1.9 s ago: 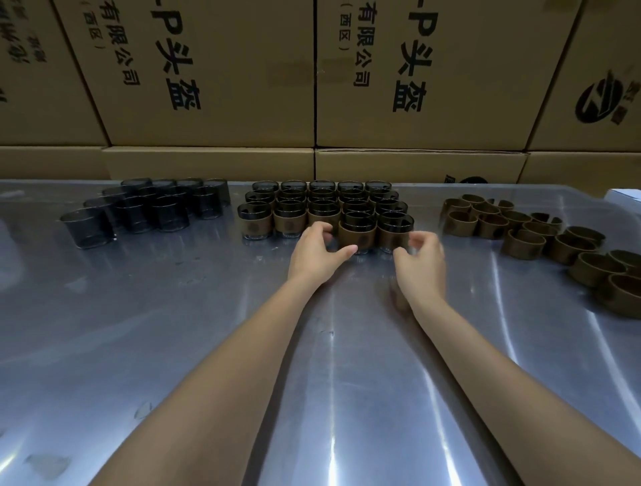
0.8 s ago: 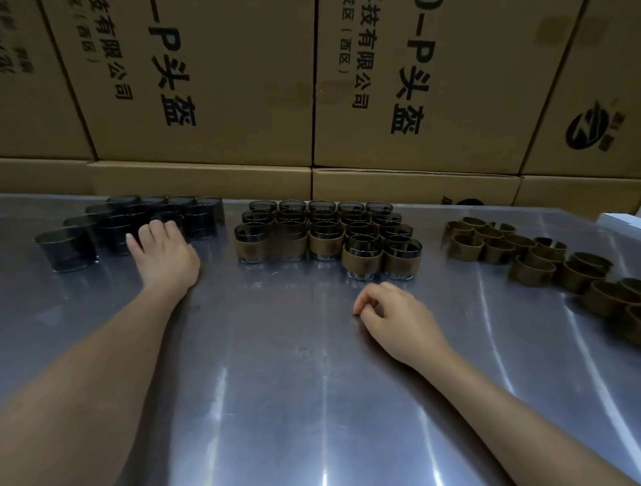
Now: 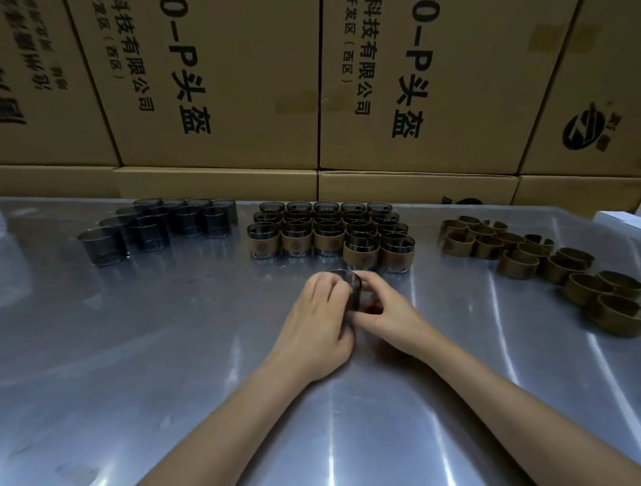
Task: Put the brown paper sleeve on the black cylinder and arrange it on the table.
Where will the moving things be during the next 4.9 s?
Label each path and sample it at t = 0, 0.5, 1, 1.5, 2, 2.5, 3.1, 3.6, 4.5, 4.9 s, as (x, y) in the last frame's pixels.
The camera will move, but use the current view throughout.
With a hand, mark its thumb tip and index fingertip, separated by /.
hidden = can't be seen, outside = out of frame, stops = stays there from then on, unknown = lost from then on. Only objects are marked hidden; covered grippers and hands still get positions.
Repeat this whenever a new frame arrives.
smoky black glass cup: (344, 290) (357, 283) (345, 290) (349, 291) (346, 288) (338, 282) (354, 275) (341, 287) (352, 285) (367, 272)
left hand: (344, 322)/(344, 300) (362, 305)/(355, 265) (376, 298)/(343, 276) (337, 269)/(351, 268) (370, 303)/(347, 274) (326, 250)/(346, 268) (319, 249)/(352, 259) (347, 256)/(353, 263) (332, 266)/(349, 258) (367, 285)/(357, 262)
right hand: (342, 316)/(341, 278) (354, 310)/(364, 270) (337, 322)/(353, 271) (336, 323)/(357, 275) (339, 319)/(356, 277) (331, 312)/(342, 271) (331, 289)/(355, 251) (322, 307)/(341, 258) (338, 308)/(345, 265) (369, 259)/(355, 266)

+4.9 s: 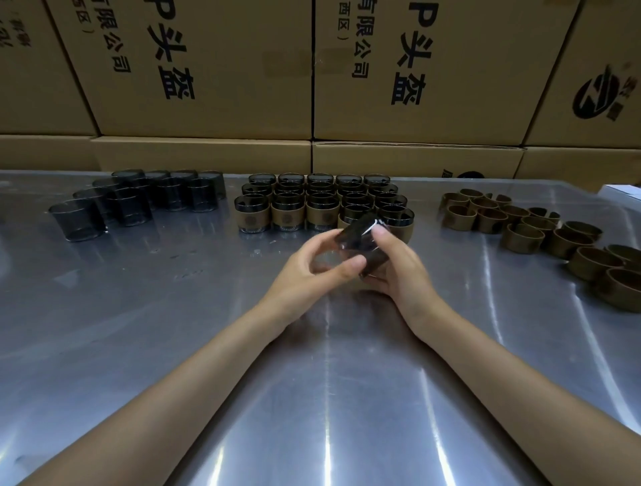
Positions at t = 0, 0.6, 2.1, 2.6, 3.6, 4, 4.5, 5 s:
smoky black glass cup: (363, 243) (351, 253) (354, 265) (351, 275) stops
brown paper sleeve: (460, 217) (460, 217) (460, 217) (460, 217) (418, 258) (374, 265) (355, 258) (353, 251)
left hand: (362, 258)/(352, 234) (350, 255)/(337, 222) (360, 291)/(341, 261) (336, 238)/(332, 241) (325, 240)/(327, 236) (362, 275)/(363, 254) (360, 258)/(352, 260) (341, 248)/(351, 247)
right hand: (365, 230)/(350, 239) (359, 250)/(350, 224) (337, 275)/(358, 239) (422, 236)/(427, 226) (398, 240)/(396, 239) (354, 248)/(352, 247) (354, 262)/(344, 231) (376, 242)/(353, 228)

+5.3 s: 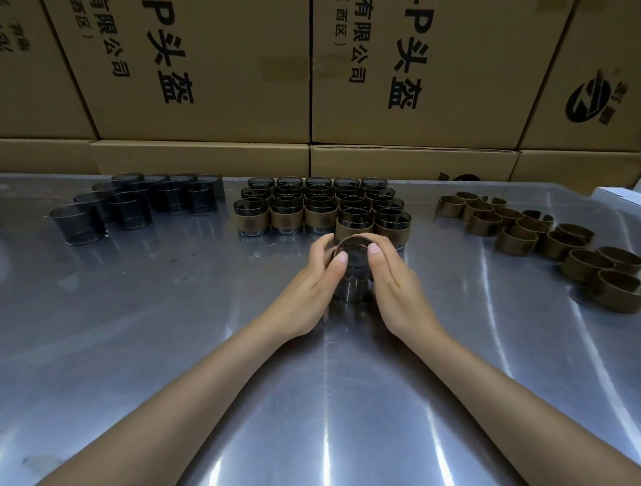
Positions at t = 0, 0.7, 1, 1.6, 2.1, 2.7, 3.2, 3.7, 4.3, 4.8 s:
smoky black glass cup: (352, 276) (356, 274) (355, 270) (350, 266) (360, 262) (357, 270) (361, 306) (360, 310) (356, 281) (317, 256)
brown paper sleeve: (356, 255) (361, 246) (358, 243) (349, 266) (361, 266) (357, 271) (361, 300) (360, 298) (356, 289) (317, 263)
left hand: (344, 250)/(341, 234) (345, 237)/(379, 233) (338, 232)/(372, 239) (333, 237)/(350, 239) (345, 235)/(367, 261) (335, 234)/(374, 259) (341, 233)/(337, 285) (343, 228)/(331, 284) (370, 302)/(347, 280) (333, 272)/(302, 239)
right hand: (370, 244)/(348, 238) (364, 243)/(356, 235) (365, 241)/(358, 234) (363, 248)/(361, 234) (389, 265)/(347, 259) (393, 252)/(344, 253) (385, 237)/(361, 286) (380, 232)/(362, 294) (373, 247)/(368, 275) (388, 242)/(373, 258)

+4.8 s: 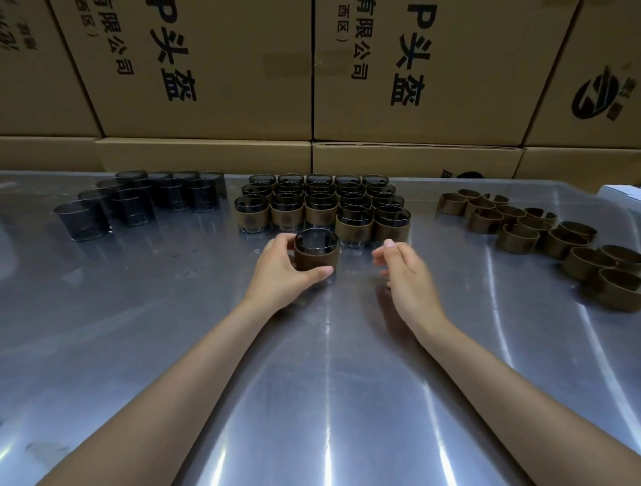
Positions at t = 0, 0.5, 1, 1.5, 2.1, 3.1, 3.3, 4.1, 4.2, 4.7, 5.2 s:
smoky black glass cup: (316, 253) (316, 230) stops
smoky black glass cup: (204, 195) (204, 195) (204, 195) (204, 195) (202, 186) (321, 269) (340, 264) (333, 272) (328, 276) (339, 261) (327, 276)
brown paper sleeve: (316, 260) (316, 234) stops
left hand: (331, 269)/(301, 236) (327, 233)/(295, 216) (326, 228)/(295, 213) (205, 207)/(209, 212) (216, 212)/(213, 211) (329, 302)/(342, 288) (354, 296)/(365, 282) (376, 288)/(354, 243) (376, 276)/(352, 247) (325, 246)/(341, 231) (367, 272)/(336, 253)
right hand: (386, 239)/(370, 255) (387, 239)/(369, 258) (384, 239)/(367, 260) (382, 244)/(365, 265) (377, 245)/(362, 267) (332, 296)/(327, 235) (350, 283)/(338, 236) (329, 303)/(344, 247) (323, 305)/(342, 251) (323, 290)/(349, 247) (321, 308)/(341, 260)

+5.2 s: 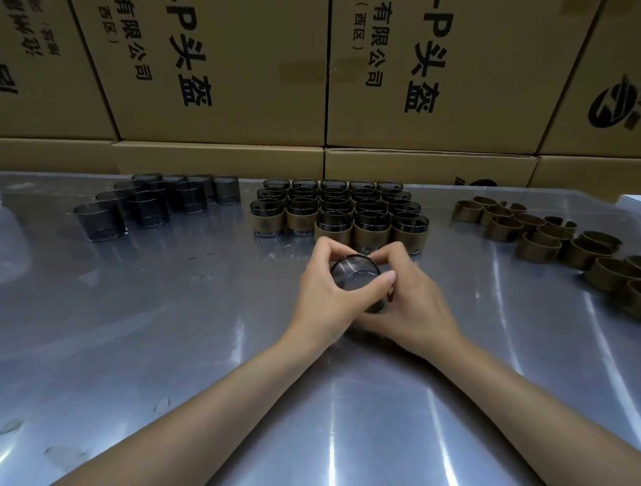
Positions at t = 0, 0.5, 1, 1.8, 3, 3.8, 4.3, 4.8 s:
smoky black glass cup: (359, 282) (383, 257) (382, 276) (420, 273) (371, 265) (371, 271) (366, 268) (377, 273)
left hand: (391, 279)/(358, 259) (394, 269)/(372, 233) (403, 271)/(390, 242) (408, 284)/(408, 248) (354, 227)/(372, 241) (373, 251)/(369, 244) (359, 286)/(359, 242) (370, 264)/(368, 247)
right hand: (343, 315)/(364, 266) (384, 258)/(384, 232) (394, 237)/(361, 270) (405, 255)/(384, 276) (371, 264)/(382, 241) (382, 270)/(375, 240) (374, 246)/(364, 240) (386, 278)/(374, 241)

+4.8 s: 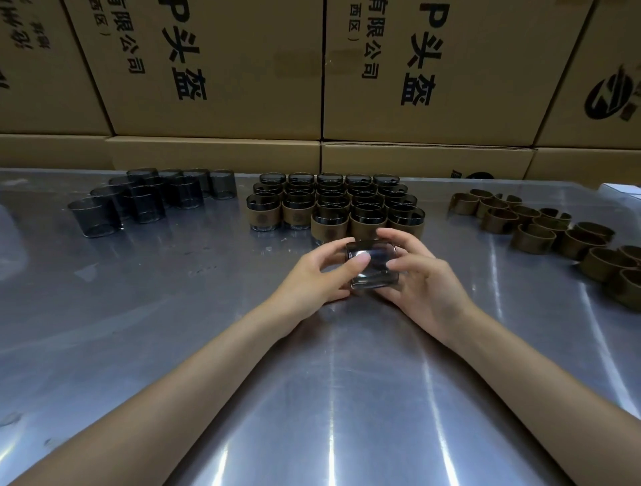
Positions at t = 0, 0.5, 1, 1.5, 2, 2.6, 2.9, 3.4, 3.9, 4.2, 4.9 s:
smoky black glass cup: (373, 265) (356, 270) (361, 274) (361, 274) (361, 274) (361, 274) (361, 274) (361, 274) (361, 274) (367, 267) (373, 262)
brown paper sleeve: (533, 238) (533, 238) (533, 238) (532, 236) (427, 232) (365, 249) (366, 247) (371, 248) (368, 247) (372, 249) (375, 265)
left hand: (366, 256)/(364, 240) (366, 279)/(345, 226) (334, 236)/(343, 231) (335, 235)/(344, 234) (339, 233)/(347, 233) (359, 245)/(376, 240) (367, 251)/(379, 240) (361, 252)/(372, 248) (347, 251)/(360, 256) (350, 253)/(358, 246) (354, 247)/(365, 252)
right hand: (382, 269)/(369, 233) (347, 293)/(360, 249) (462, 243)/(470, 231) (487, 239)/(516, 228) (398, 247)/(416, 255) (370, 263)/(373, 244) (374, 255)/(367, 226) (369, 264)/(359, 247) (379, 261)/(366, 253) (374, 266)/(371, 245) (393, 267)/(385, 236)

